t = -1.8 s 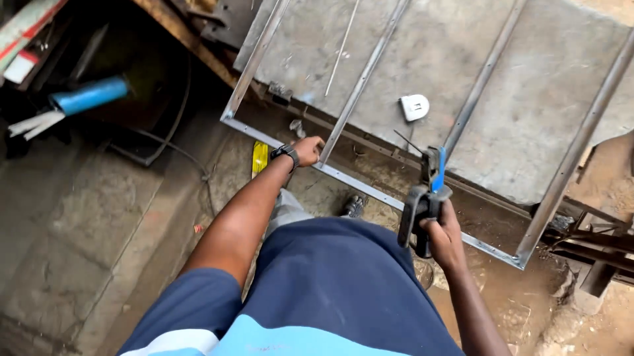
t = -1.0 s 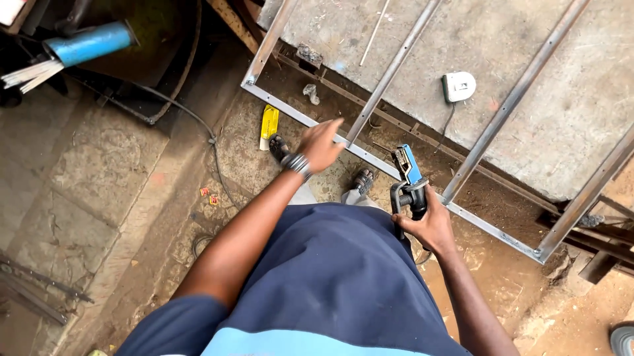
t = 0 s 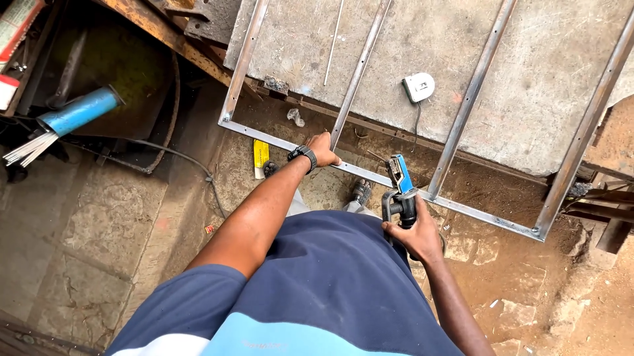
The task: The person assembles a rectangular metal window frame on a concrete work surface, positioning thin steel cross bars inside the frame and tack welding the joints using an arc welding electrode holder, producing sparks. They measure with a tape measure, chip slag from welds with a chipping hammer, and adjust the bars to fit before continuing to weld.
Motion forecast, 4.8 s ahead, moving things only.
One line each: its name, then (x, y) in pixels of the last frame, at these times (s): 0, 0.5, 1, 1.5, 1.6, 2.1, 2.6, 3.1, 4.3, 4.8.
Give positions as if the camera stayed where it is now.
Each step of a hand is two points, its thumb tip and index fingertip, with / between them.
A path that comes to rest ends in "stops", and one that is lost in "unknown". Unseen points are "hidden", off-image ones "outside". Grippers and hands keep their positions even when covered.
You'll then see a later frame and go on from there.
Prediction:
blue and black electrode holder: (404, 199) (400, 198) (379, 190) (376, 187) (376, 186) (376, 187) (376, 186) (452, 202) (570, 60) (570, 60)
white tape measure: (419, 87) (419, 87) (419, 87) (419, 87) (419, 87) (419, 87) (419, 87) (419, 87) outside outside
left hand: (339, 164)/(326, 147) (339, 164)/(327, 145) (292, 137)/(280, 126) (264, 173)/(249, 161) (263, 174)/(248, 162) (262, 173)/(248, 162) (260, 173)/(246, 161) (305, 158)/(297, 138) outside outside
right hand: (384, 227)/(420, 194) (381, 226)/(414, 192) (369, 220)/(393, 183) (367, 220)/(389, 178) (367, 220)/(389, 178) (369, 218)/(390, 178) (369, 217)/(389, 178) (428, 217)/(439, 204) (466, 12)/outside outside

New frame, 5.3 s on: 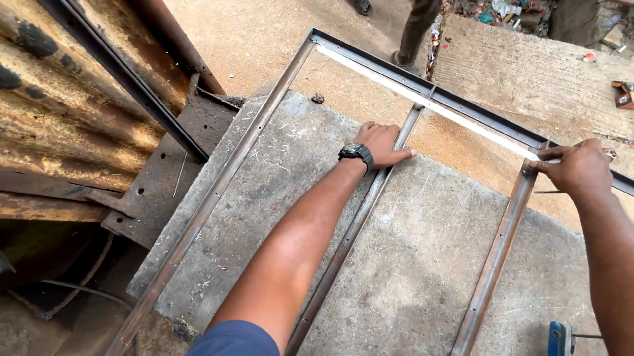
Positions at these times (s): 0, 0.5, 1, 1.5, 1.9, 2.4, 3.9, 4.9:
white tape measure: (555, 161) (549, 157) (548, 158) (563, 156) (448, 160) (397, 108) (389, 98) (389, 104)
thin steel cross bar: (485, 282) (485, 282) (485, 282) (485, 282) (485, 282) (485, 282) (458, 282) (466, 287)
left hand: (413, 154)/(396, 133) (417, 144)/(396, 141) (413, 144)/(396, 143) (418, 142)/(402, 120) (471, 182)/(469, 137) (423, 118)/(414, 113) (420, 111)/(416, 108) (420, 117)/(415, 112)
right hand: (524, 167)/(544, 154) (522, 162)/(534, 153) (522, 161)/(533, 153) (536, 161)/(549, 152) (476, 145)/(471, 147) (559, 182)/(540, 185) (514, 186)/(509, 198) (516, 186)/(511, 195)

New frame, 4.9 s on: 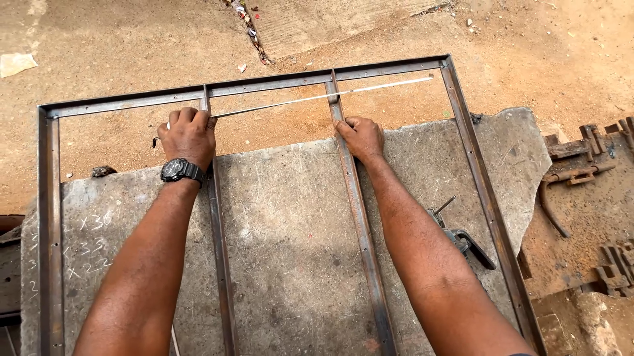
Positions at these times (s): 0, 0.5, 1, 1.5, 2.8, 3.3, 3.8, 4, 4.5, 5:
blue and black electrode holder: (456, 243) (456, 243) (456, 243) (452, 256) (385, 90) (376, 92) stops
white tape measure: (183, 127) (204, 153) (260, 188) stops
left hand: (214, 121)/(207, 120) (235, 151)/(212, 132) (371, 211)/(342, 177) stops
right hand: (336, 123)/(341, 130) (334, 125)/(341, 127) (330, 125)/(359, 101) (453, 295)/(483, 245) (371, 126)/(392, 87) (364, 133)/(393, 81) (364, 130)/(393, 79) (365, 131)/(392, 80) stops

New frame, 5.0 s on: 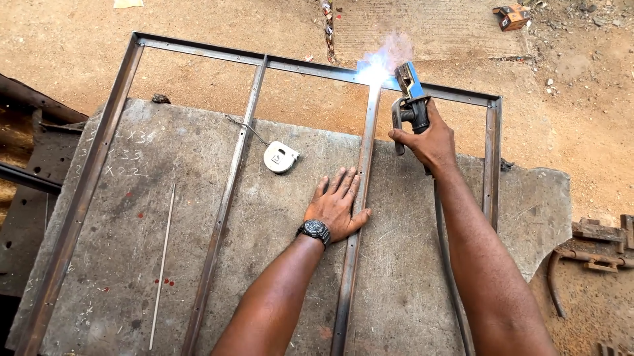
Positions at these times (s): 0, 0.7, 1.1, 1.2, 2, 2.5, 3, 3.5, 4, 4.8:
blue and black electrode holder: (414, 107) (427, 174) (426, 188) stops
white tape measure: (279, 157) (279, 157) (271, 149) (266, 147) (418, 78) (377, 70) (360, 70) (352, 70) stops
thin steel cross bar: (222, 212) (222, 212) (222, 212) (222, 212) (222, 212) (223, 184) (225, 179) (226, 178) stops
left hand: (369, 212)/(356, 175) (368, 212)/(356, 177) (290, 156)/(281, 136) (286, 154)/(280, 141) (181, 43)/(202, 58) (268, 80)/(259, 69) stops
right hand: (389, 137)/(427, 103) (413, 201)/(442, 175) (328, 198)/(350, 170) (305, 197)/(327, 167) (429, 92)/(423, 79) (363, 79)/(376, 73) (347, 83)/(358, 69) (335, 82)/(344, 71) (333, 86)/(342, 76) (337, 81)/(347, 71)

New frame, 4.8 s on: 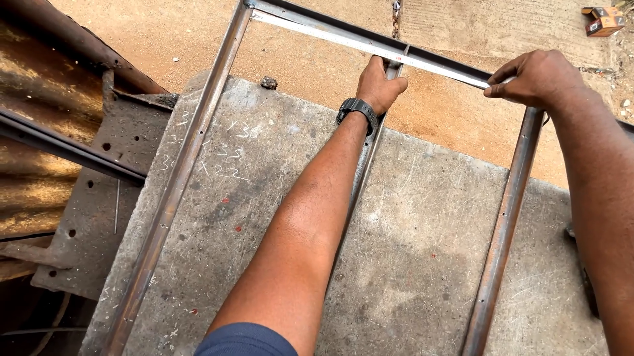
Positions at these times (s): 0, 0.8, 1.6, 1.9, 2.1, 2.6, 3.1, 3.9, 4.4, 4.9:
white tape measure: (507, 87) (507, 86) (504, 86) (504, 87) (506, 88) outside outside outside outside (510, 209)
thin steel cross bar: (353, 200) (353, 205) (350, 205) (353, 202) (355, 200) (350, 207) (341, 203) (350, 197) (345, 200) (351, 179)
left hand: (401, 83)/(391, 68) (403, 81)/(387, 68) (400, 77)/(388, 67) (401, 77)/(389, 65) (400, 77)/(388, 65) (400, 79)/(389, 66) (394, 79)/(383, 65) (398, 73)/(383, 66) (392, 73)/(378, 64) (392, 66)/(380, 27)
right hand: (485, 96)/(496, 84) (483, 97)/(493, 85) (481, 98)/(490, 87) (482, 97)/(490, 86) (483, 97)/(491, 85) (612, 132)/(616, 122) (632, 158)/outside (616, 160)/(620, 146) (631, 152)/outside (512, 214)/(505, 199)

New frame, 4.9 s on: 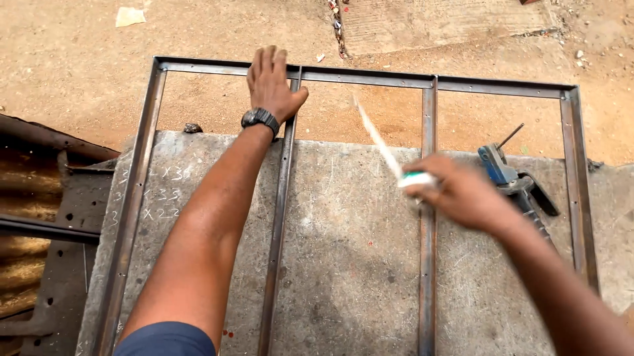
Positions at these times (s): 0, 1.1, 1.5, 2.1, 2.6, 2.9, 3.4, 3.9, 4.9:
white tape measure: (419, 182) (363, 213) (363, 213) (363, 213) (363, 213) (363, 213) (363, 213) (363, 213) (340, 237)
thin steel cross bar: (277, 218) (277, 218) (277, 218) (271, 204) (274, 208) (275, 208) (276, 216) (275, 213) (263, 246)
left hand: (297, 85)/(275, 57) (298, 91)/(283, 87) (298, 79)/(289, 74) (303, 74)/(291, 72) (290, 80)/(293, 77) (291, 78)/(293, 78) (288, 80)/(293, 76) (282, 80)/(264, 56) (262, 237)/(268, 242)
right hand: (409, 187)/(406, 175) (340, 92)/(338, 104) (343, 90)/(338, 102) (289, 104)/(298, 105) (284, 118)/(294, 123) (284, 118)/(293, 119) (284, 116)/(292, 125) (282, 113)/(303, 102) (334, 257)/(326, 232)

